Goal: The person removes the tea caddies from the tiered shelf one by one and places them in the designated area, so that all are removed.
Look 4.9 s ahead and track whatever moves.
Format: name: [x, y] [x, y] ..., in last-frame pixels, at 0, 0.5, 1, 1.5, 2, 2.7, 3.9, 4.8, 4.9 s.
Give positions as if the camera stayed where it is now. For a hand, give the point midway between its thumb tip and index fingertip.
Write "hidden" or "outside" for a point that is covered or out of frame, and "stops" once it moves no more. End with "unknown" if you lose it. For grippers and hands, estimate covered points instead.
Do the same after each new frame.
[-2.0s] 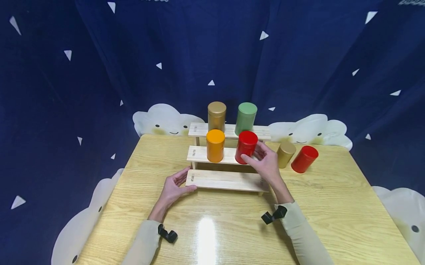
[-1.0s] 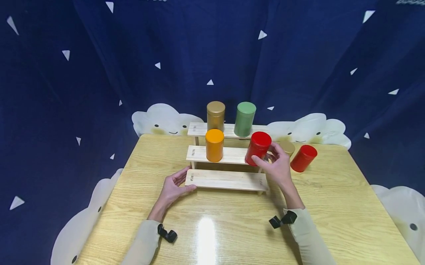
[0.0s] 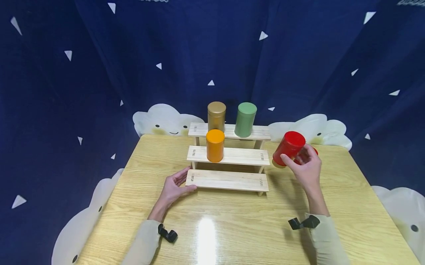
red tea caddy: [289, 149] [296, 153] [303, 158] [310, 163] [319, 165] [327, 166] [326, 162] stops
right hand: [291, 148] [299, 152] [304, 157] [310, 163] [321, 164] [329, 166] [326, 162] [331, 168] [330, 170]

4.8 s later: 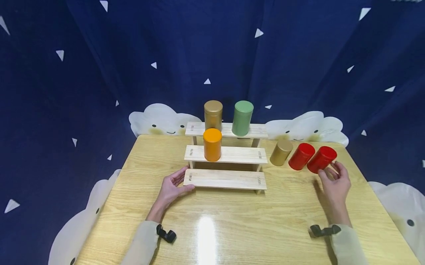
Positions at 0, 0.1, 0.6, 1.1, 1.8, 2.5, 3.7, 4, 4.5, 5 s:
right hand: [328, 165] [327, 167] [306, 166] [287, 163] [261, 156] [241, 152] [220, 145] [219, 145] [216, 144] [214, 144]

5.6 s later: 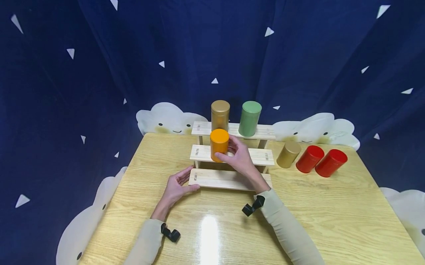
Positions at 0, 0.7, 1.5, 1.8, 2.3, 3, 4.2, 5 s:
orange tea caddy: [220, 146] [229, 146] [251, 146] [262, 147] [277, 151] [293, 157] [295, 173] [294, 174]
right hand: [221, 145] [230, 145] [253, 145] [262, 146] [278, 150] [293, 156] [297, 170] [295, 172]

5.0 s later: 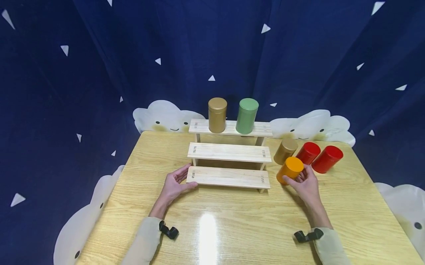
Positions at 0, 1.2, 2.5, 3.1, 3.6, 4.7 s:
right hand: [291, 169] [299, 156] [262, 125] [252, 117] [249, 116] [253, 117]

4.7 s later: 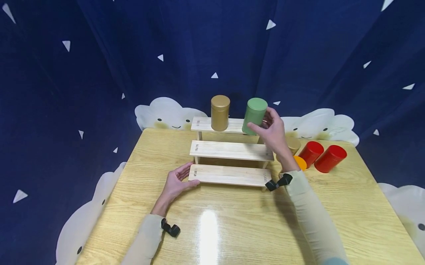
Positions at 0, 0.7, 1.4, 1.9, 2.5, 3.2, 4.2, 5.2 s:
green tea caddy: [254, 116] [268, 122] [288, 131] [305, 137] [324, 143] [331, 155] [317, 172] [315, 172]
right hand: [256, 116] [269, 122] [289, 131] [305, 136] [324, 143] [330, 155] [318, 171] [317, 171]

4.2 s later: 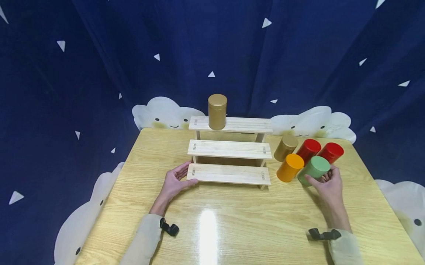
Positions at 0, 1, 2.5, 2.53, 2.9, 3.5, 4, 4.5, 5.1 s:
right hand: [315, 169] [315, 169] [283, 137] [281, 136] [259, 130] [237, 120] [225, 118] [220, 113] [220, 111]

